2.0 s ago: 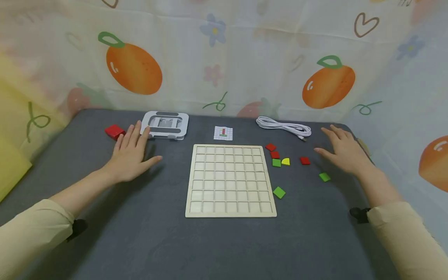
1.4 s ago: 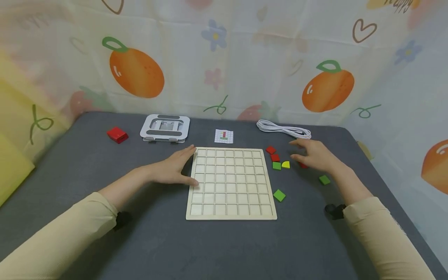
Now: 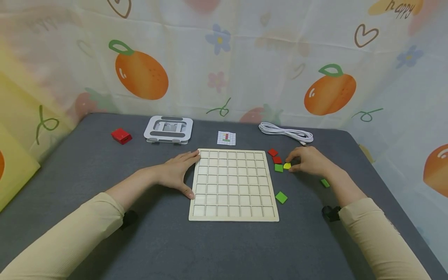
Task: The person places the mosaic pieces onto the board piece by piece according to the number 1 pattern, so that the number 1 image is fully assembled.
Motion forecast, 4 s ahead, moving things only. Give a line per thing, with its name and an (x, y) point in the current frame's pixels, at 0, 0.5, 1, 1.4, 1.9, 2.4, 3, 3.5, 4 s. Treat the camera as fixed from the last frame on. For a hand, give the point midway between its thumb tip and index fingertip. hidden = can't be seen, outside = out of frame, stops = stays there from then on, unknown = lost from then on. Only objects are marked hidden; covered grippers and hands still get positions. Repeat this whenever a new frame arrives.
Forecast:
yellow quarter-circle tile: (288, 166) (288, 165) (281, 153) (266, 150) (241, 151) (225, 155) (222, 162) stops
right hand: (282, 167) (284, 167) (275, 154) (259, 150) (237, 148) (221, 152) (219, 160) stops

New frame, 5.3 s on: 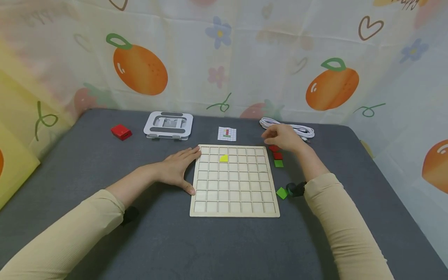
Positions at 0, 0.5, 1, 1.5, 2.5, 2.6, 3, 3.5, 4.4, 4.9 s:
red square tile: (274, 148) (274, 148) (273, 147) (273, 147) (273, 146) (272, 146) (270, 143) (259, 141) (239, 141) (233, 156)
right hand: (259, 139) (267, 145) (267, 146) (268, 146) (268, 146) (268, 146) (265, 141) (254, 138) (234, 139) (228, 154)

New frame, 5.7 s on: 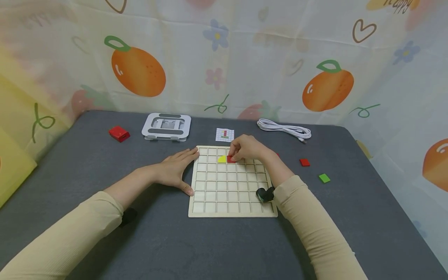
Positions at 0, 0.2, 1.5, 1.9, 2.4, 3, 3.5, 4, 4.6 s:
right hand: (227, 158) (227, 159) (259, 146) (265, 150) (268, 154) stops

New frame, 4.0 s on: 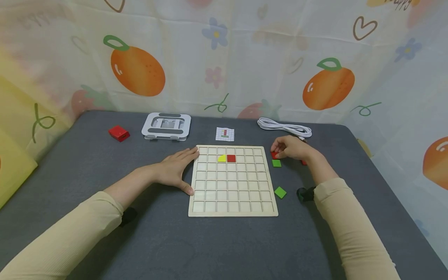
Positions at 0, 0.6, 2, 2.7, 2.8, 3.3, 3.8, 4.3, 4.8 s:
red square tile: (274, 154) (275, 155) (262, 149) (247, 150) (244, 149) (233, 153) (232, 164) stops
right hand: (269, 154) (269, 155) (256, 148) (241, 147) (239, 147) (229, 151) (227, 161) stops

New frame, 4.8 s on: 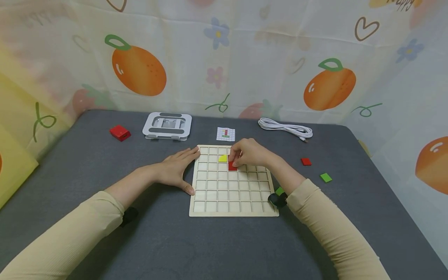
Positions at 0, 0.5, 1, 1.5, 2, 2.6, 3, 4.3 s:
right hand: (228, 164) (229, 164) (229, 164) (239, 154) (263, 147) (290, 148) (295, 151) (301, 161)

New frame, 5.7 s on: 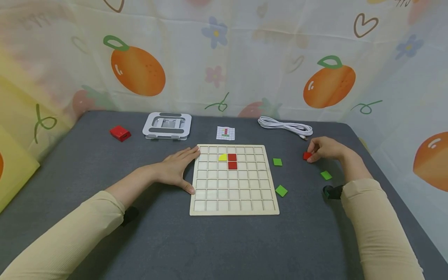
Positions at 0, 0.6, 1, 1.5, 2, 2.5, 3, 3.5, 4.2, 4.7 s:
red square tile: (307, 156) (301, 152) (295, 150) (276, 151) (259, 155) (247, 157) (238, 158) (232, 168) (233, 174) (233, 174)
right hand: (303, 157) (296, 151) (289, 149) (271, 150) (254, 152) (242, 155) (234, 157) (229, 165) (229, 172) (229, 172)

